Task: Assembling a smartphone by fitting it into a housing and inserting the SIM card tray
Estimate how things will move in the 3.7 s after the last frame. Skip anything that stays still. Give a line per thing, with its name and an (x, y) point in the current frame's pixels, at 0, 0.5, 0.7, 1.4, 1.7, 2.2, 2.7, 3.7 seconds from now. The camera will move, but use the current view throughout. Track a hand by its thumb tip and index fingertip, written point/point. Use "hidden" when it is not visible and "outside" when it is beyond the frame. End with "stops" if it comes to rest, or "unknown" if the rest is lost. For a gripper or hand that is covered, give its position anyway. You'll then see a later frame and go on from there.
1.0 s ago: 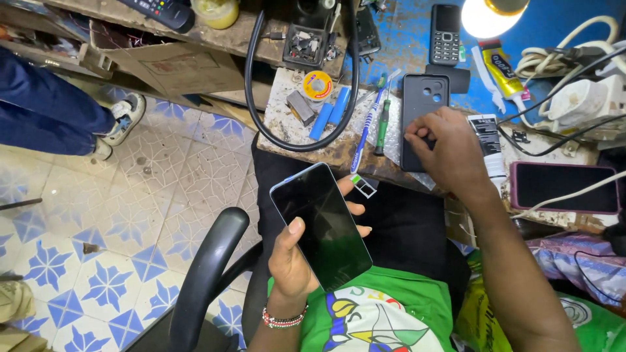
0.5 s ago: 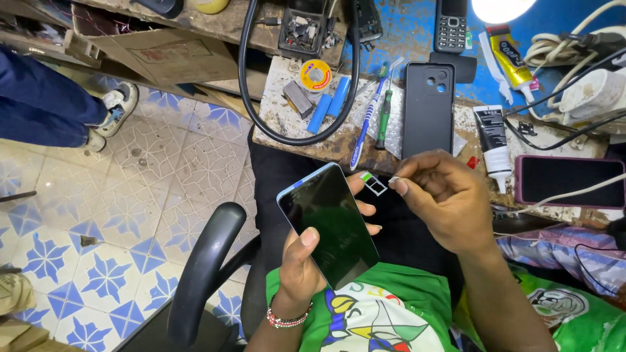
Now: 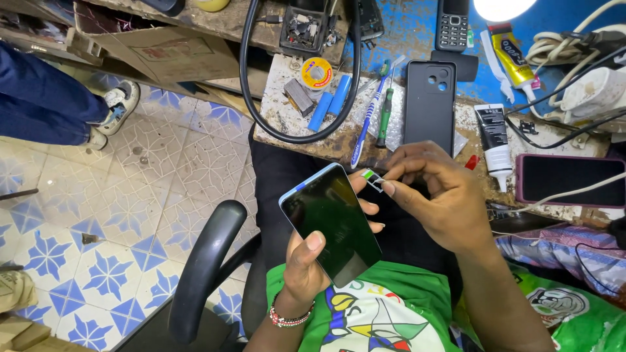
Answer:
light blue smartphone: (331, 225) (335, 229) (337, 230) (343, 231) (345, 232) (337, 230) (355, 260) (347, 311)
SIM tray with green and white card: (374, 181) (375, 180) (375, 178) (377, 178) (378, 180) (394, 181) (403, 197) (389, 278)
left hand: (321, 233)/(349, 185) (318, 236)/(357, 185) (322, 237)/(359, 183) (342, 239)/(355, 202) (344, 228)/(365, 191) (341, 229)/(361, 190) (370, 268)/(387, 252) (368, 316)/(378, 322)
right hand: (386, 183)/(389, 180) (382, 182)/(382, 175) (383, 182)/(383, 177) (383, 183)/(388, 174) (383, 183)/(389, 179) (403, 187)/(403, 181) (411, 198)/(408, 191) (383, 278)/(396, 281)

